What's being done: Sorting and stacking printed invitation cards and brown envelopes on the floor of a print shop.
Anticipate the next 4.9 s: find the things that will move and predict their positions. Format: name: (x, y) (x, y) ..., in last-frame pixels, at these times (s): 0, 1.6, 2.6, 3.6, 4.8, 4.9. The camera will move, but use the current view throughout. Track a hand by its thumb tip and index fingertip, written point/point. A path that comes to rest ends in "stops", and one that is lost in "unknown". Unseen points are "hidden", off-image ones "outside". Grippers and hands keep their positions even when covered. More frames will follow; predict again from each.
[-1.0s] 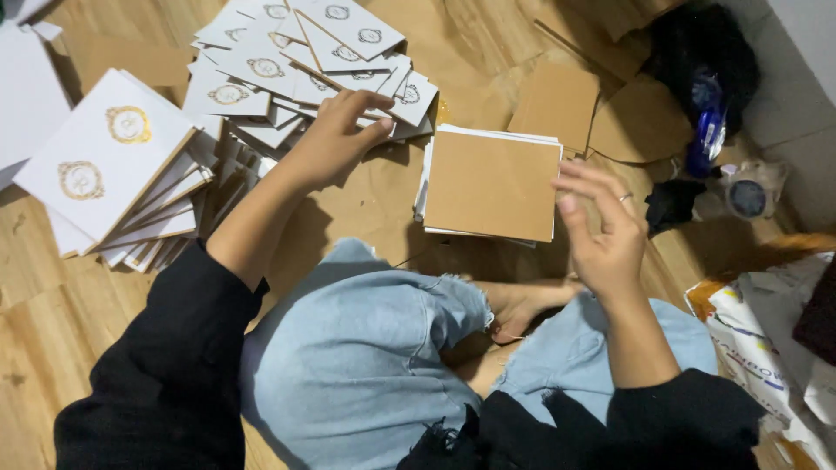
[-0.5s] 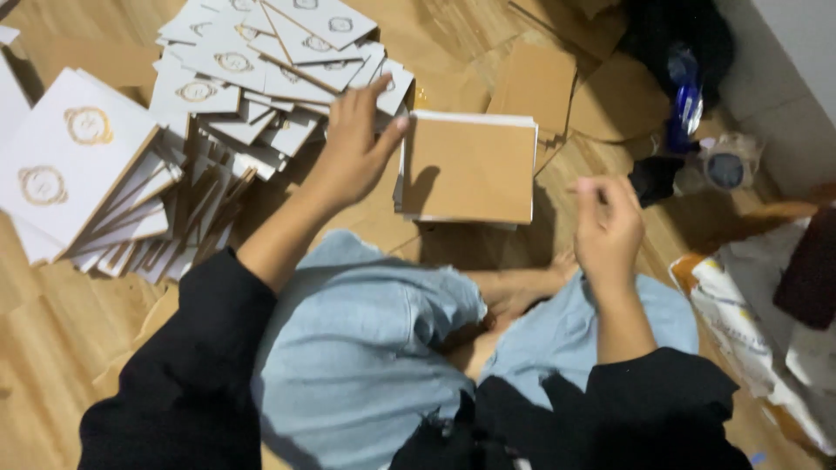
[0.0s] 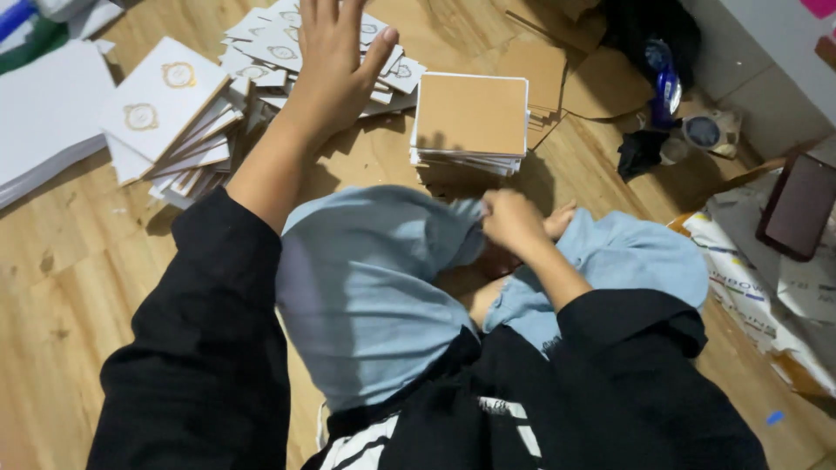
stack of brown and white sheets: (472, 116) (469, 116) (469, 111) (470, 111) (469, 98) (470, 96)
left hand: (391, 34)/outside (427, 147)/(450, 50) (253, 179)/(254, 168) (417, 47)/(408, 71) (431, 3)/(421, 49) (430, 3)/(420, 49)
right hand: (486, 223)/(488, 223) (497, 146)/(493, 58) (630, 137)/(633, 104) (535, 92)/(532, 87) (527, 108)/(530, 97) (527, 107)/(530, 97)

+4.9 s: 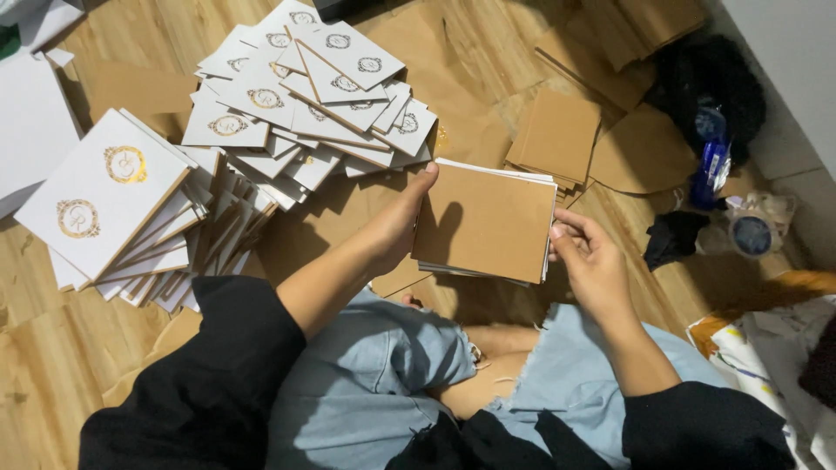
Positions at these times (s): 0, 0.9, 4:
left hand: (445, 152)/(430, 164) (470, 201)/(437, 139) outside
right hand: (554, 232)/(558, 212) (560, 230)/(581, 193) (571, 254)/(573, 222)

